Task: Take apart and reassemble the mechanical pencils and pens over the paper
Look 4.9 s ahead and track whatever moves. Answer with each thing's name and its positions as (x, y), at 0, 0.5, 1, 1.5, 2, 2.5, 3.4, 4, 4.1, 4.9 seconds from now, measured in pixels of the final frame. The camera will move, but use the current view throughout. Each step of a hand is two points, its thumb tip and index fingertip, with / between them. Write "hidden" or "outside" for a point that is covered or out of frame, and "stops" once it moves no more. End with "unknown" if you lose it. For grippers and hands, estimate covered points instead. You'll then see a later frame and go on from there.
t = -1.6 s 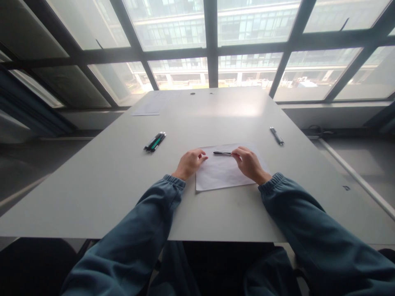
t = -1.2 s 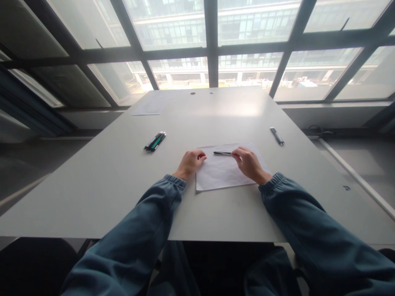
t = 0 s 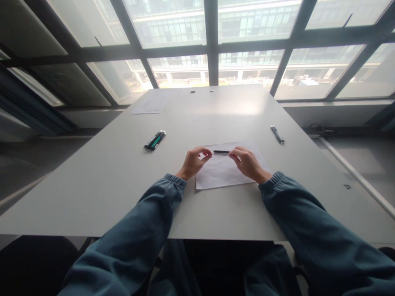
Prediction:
black click pen: (223, 151) (223, 151) (223, 151) (223, 151) (223, 151) (223, 151) (233, 148) (234, 147) (234, 147) (225, 153)
thin pen refill: (221, 155) (221, 156) (220, 156) (221, 156) (221, 159) (220, 153) (207, 144) (210, 147) (211, 147) hidden
left hand: (212, 156)/(211, 154) (213, 156)/(212, 155) (213, 156)/(212, 155) (215, 158)/(216, 156) (217, 160)/(217, 159) (213, 155)/(214, 156) (202, 146)/(202, 148) (204, 148)/(205, 149) (204, 148)/(205, 150) (213, 154)/(213, 154)
right hand: (231, 155)/(229, 159) (231, 155)/(229, 159) (230, 156)/(228, 159) (229, 157)/(227, 161) (228, 157)/(226, 162) (235, 149)/(228, 147) (237, 150)/(236, 151) (238, 148)/(236, 149) (238, 149)/(236, 150) (231, 153)/(229, 155)

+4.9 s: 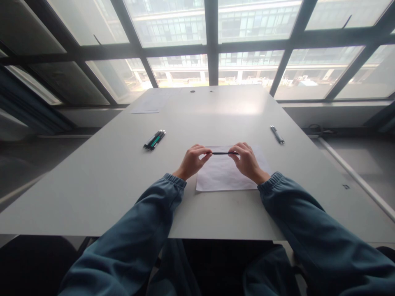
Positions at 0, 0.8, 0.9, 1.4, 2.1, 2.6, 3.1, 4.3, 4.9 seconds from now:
left hand: (212, 154)/(213, 154) (212, 152)/(212, 150) (212, 153)/(211, 150) (212, 153)/(212, 149) (213, 154)/(212, 150) (213, 154)/(212, 151) (213, 154)/(212, 153) (209, 149)/(203, 164) (214, 154)/(211, 160)

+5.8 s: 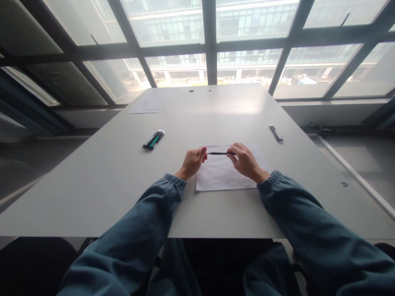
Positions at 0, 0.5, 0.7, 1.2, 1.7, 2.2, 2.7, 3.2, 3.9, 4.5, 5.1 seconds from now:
black click pen: (222, 154) (223, 154) (223, 153) (223, 153) (223, 153) (223, 153) (223, 153) (223, 153) (224, 147) (247, 150) (248, 152)
left hand: (207, 148)/(205, 161) (210, 150)/(208, 161) (211, 151)/(210, 158) (213, 154)/(212, 153) (210, 150)/(210, 159) (213, 154)/(213, 154) (213, 153)/(212, 153) (213, 155)/(213, 154) (211, 151)/(210, 155) (208, 149)/(212, 156) (204, 147)/(209, 154)
right hand: (229, 154)/(227, 155) (229, 154)/(227, 155) (229, 154)/(228, 156) (230, 154)/(228, 155) (229, 154)/(228, 156) (230, 154)/(228, 156) (228, 156)/(227, 153) (228, 154)/(228, 155) (239, 141)/(235, 141) (264, 131)/(257, 143) (262, 131)/(258, 147)

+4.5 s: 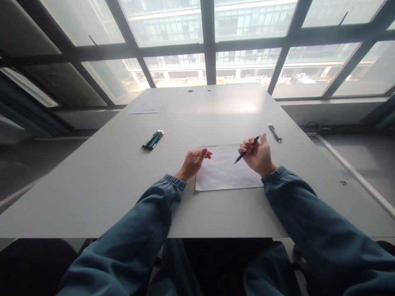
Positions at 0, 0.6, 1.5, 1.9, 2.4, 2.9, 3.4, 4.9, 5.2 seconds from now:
black click pen: (247, 150) (247, 151) (241, 138) (241, 147) (238, 155) (236, 156) (243, 152) (219, 146) (218, 148)
left hand: (207, 149)/(212, 155) (204, 146)/(208, 154) (212, 160)/(215, 156) (212, 164)/(214, 154) (213, 163)/(214, 154) (213, 163)/(214, 154) (209, 155)/(211, 148) (209, 150)/(207, 149) (208, 149)/(207, 148)
right hand: (263, 130)/(256, 142) (262, 130)/(258, 146) (259, 131)/(244, 137) (234, 144)/(231, 146) (223, 157)/(230, 161) (225, 160)/(229, 162) (230, 148)/(230, 151) (229, 151)/(229, 136) (231, 147)/(229, 145)

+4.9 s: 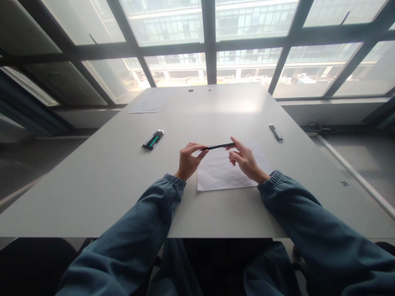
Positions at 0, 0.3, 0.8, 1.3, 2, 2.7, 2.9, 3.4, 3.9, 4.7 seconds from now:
black click pen: (220, 146) (219, 148) (218, 148) (223, 147) (272, 137) (273, 133) stops
left hand: (209, 150)/(208, 149) (208, 149)/(207, 148) (205, 147)/(205, 146) (204, 146)/(200, 139) (198, 144)/(201, 140) (200, 145)/(201, 138) (201, 145)/(202, 138) (202, 146)/(204, 140) stops
right hand: (229, 151)/(230, 136) (232, 148)/(230, 145) (234, 149)/(232, 150) (240, 151)/(239, 155) (281, 147)/(279, 150) (278, 143)/(276, 146) stops

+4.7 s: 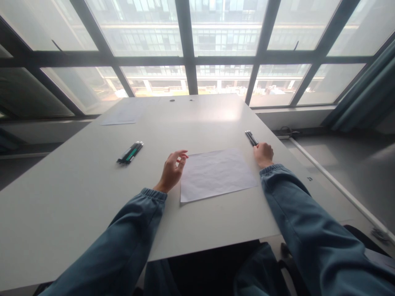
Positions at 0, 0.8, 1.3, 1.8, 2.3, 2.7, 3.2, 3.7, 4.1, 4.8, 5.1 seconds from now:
black pointed pen: hidden hidden hidden hidden hidden hidden hidden hidden hidden (147, 148) (170, 146)
left hand: (185, 157)/(188, 152) (189, 161)/(192, 158) (193, 168)/(194, 162) (192, 169)/(194, 163) (148, 150)/(148, 148) (126, 155)/(125, 155) (128, 156)/(128, 158) (133, 156)/(132, 157) (139, 156)/(136, 158) (145, 153)/(145, 154) (168, 152)/(168, 154)
right hand: (256, 147)/(256, 149) (248, 145)/(246, 145) (216, 165)/(213, 163) (216, 168)/(213, 167) stops

